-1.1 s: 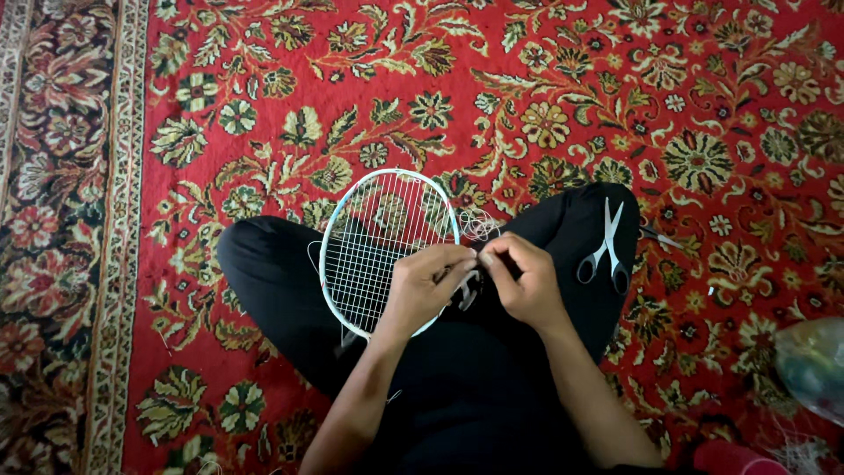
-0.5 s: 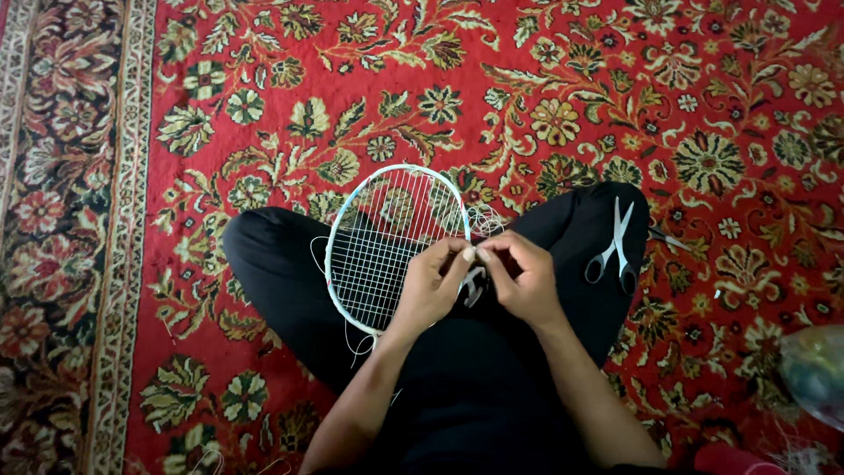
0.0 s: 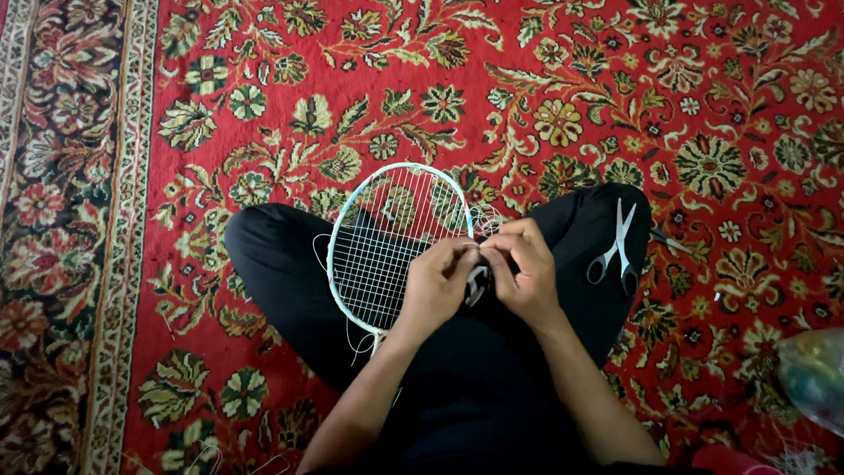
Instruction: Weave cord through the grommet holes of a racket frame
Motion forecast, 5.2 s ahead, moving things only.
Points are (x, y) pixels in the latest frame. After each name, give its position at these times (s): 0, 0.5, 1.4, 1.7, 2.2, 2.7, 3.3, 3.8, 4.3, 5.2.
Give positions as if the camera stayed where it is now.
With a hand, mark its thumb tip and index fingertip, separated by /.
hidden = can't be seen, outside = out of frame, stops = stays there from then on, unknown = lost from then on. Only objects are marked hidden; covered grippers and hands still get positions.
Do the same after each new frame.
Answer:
white badminton racket: (400, 248) (399, 248) (393, 249) (394, 247) (411, 250) (367, 240) (362, 246) (359, 245) stops
thin white racket cord: (484, 226) (484, 229) (474, 247) (479, 246) (535, 238) (530, 211) (553, 235) (540, 235) (538, 255) (503, 282)
left hand: (471, 255)/(475, 251) (467, 252)/(472, 257) (443, 242)/(451, 240) (383, 210)/(375, 206) (358, 209)/(353, 233) (320, 200)/(304, 208) (355, 247)/(356, 229) (334, 248)/(340, 231) (422, 259)/(432, 247) (512, 305)/(517, 274)
right hand: (483, 244)/(482, 245) (487, 256)/(483, 252) (499, 265)/(490, 283) (491, 249)/(486, 237) (571, 222)/(615, 252) (579, 208)/(575, 234) (609, 225)/(607, 217) (618, 219)/(611, 214) (582, 226)/(577, 225) (520, 272)/(515, 268)

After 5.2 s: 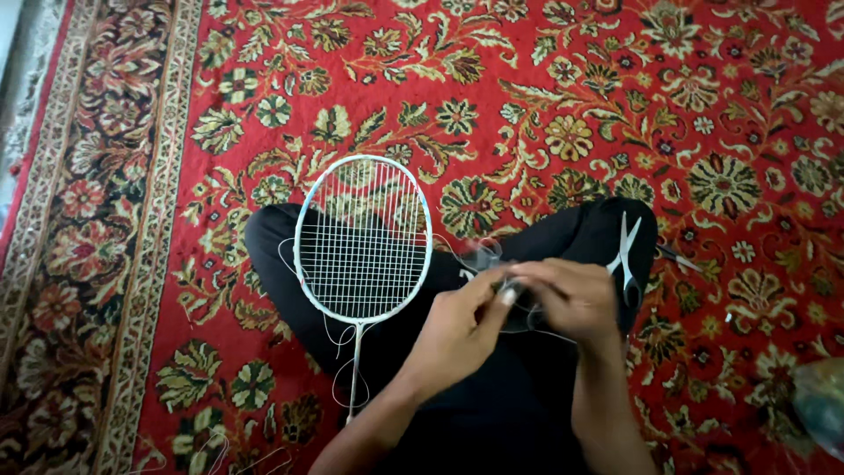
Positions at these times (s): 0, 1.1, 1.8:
white badminton racket: (363, 239) (413, 253) (421, 259)
thin white racket cord: (501, 280) (501, 291) (511, 318)
left hand: (507, 300)/(513, 271) (389, 185)/(373, 192) (395, 189)/(386, 194)
right hand: (519, 272)/(514, 267) (506, 259)/(505, 241) (497, 282)/(505, 249)

